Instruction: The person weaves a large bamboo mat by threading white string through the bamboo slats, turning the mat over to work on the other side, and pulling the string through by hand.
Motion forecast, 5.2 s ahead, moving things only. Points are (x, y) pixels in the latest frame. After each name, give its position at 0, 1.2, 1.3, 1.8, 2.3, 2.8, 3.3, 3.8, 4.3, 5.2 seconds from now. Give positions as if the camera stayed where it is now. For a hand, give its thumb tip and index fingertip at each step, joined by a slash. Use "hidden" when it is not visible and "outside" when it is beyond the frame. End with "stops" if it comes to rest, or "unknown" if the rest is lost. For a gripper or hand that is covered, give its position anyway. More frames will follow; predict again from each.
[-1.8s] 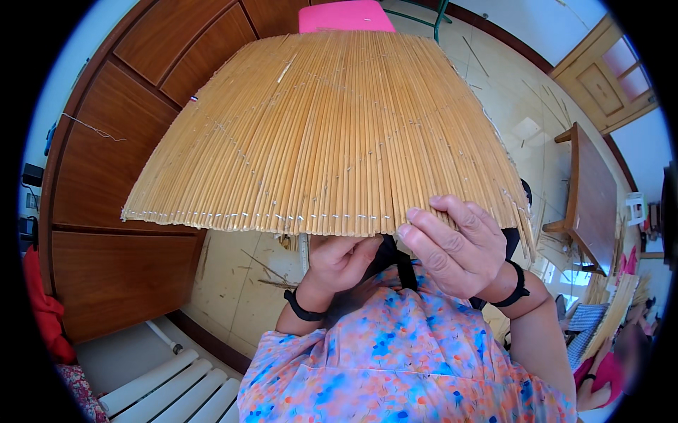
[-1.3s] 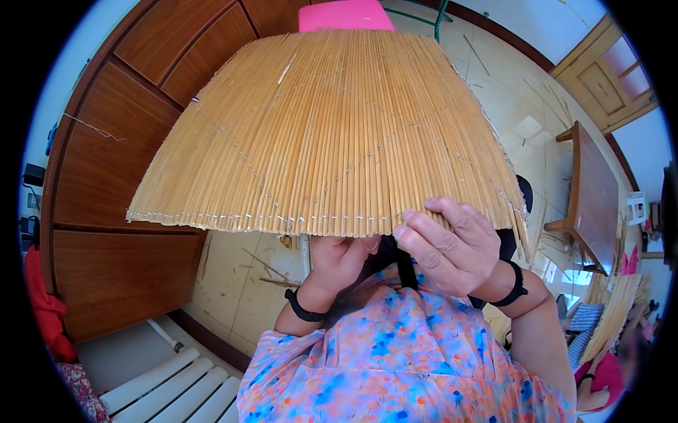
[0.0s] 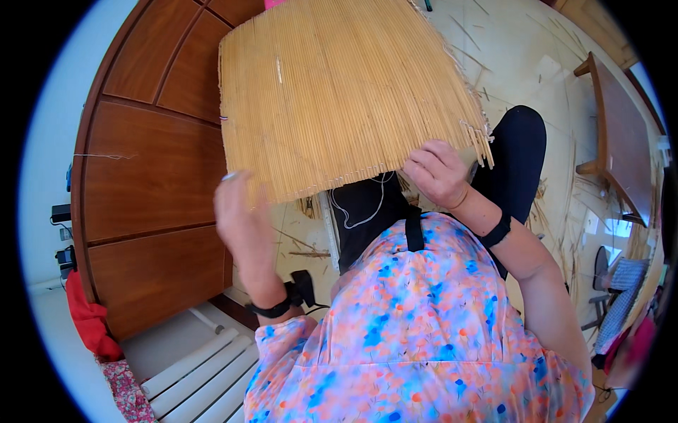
large bamboo mat: (341, 90) (355, 85) (349, 84) (355, 79) (352, 88) (350, 91) (350, 84) (349, 83) (351, 91) (353, 100)
white string: (358, 220) (366, 209) (390, 177) (402, 171) (339, 144) (305, 131) (393, 132) (365, 120) (301, 113) (307, 121)
metal sewing needle: hidden hidden hidden hidden hidden hidden (408, 113) hidden hidden (383, 165)
left hand: (265, 186)/(254, 173) (389, 164)/(388, 163) (393, 160)/(389, 162) (359, 80)/(363, 76) unknown
right hand: (413, 169)/(409, 163) (387, 166)/(384, 175) (387, 167)/(384, 177) (384, 163)/(389, 177) (383, 168)/(384, 178) (386, 169)/(388, 179) (390, 162)/(388, 176) (386, 168)/(389, 184) (399, 168)/(398, 171) (397, 168)/(395, 166)

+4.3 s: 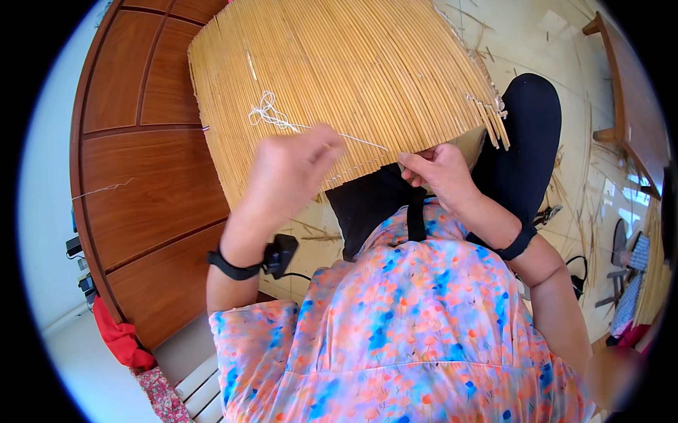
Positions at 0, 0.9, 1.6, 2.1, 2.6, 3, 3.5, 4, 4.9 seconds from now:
large bamboo mat: (334, 76) (337, 87) (338, 83) (342, 81) (336, 75) (326, 59) (139, 64) (108, 28) (88, 63)
left hand: (326, 144)/(323, 139) (348, 170)/(361, 157) (360, 164)/(361, 161) (376, 159)/(370, 158) (387, 162)/(381, 149) (341, 161)/(331, 143) (144, 76)/(125, 66) unknown
right hand: (399, 157)/(399, 158) (396, 158)/(394, 154) (392, 160)/(393, 151) (392, 159)/(395, 156) (395, 149)/(395, 143) (411, 137)/(401, 145) unknown

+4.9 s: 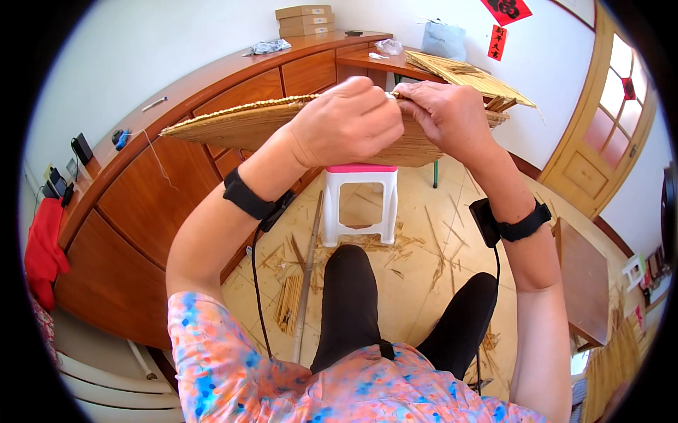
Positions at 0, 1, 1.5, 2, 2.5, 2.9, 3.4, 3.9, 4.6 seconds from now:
large bamboo mat: (334, 127) (331, 115) (309, 141) (323, 175) (336, 190) (329, 160) (323, 120) stops
white string: hidden (331, 163) (370, 172) (341, 234) (361, 262) (329, 285) (351, 256) (342, 239) (350, 241)
left hand: (380, 124)/(383, 122) (240, 327)/(242, 331) (336, 189)/(327, 162) (346, 245)/(344, 240) (344, 258)/(354, 262) (291, 262)/(301, 239) (355, 157)/(357, 138) (359, 138)/(360, 124) (356, 137)/(357, 120)
right hand: (400, 106)/(398, 92) (395, 82)/(395, 67) (384, 138)/(384, 121) (387, 208)/(384, 189) (396, 236)/(389, 216) (397, 160)/(385, 144) (388, 99)/(383, 82) stops

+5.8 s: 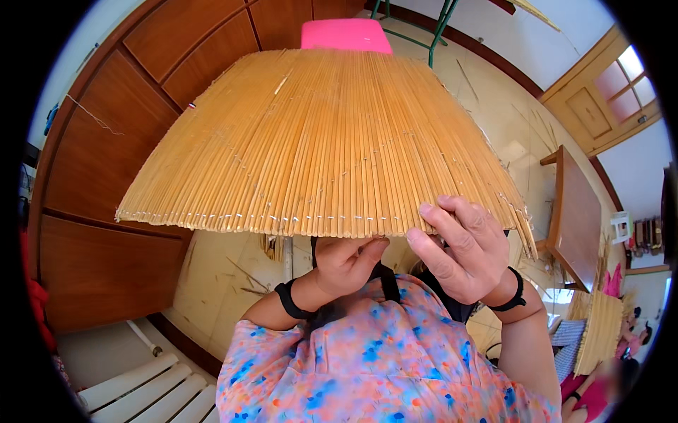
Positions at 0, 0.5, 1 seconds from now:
right hand: (422, 242)/(411, 231) (419, 259)/(412, 245) (421, 262)/(413, 249)

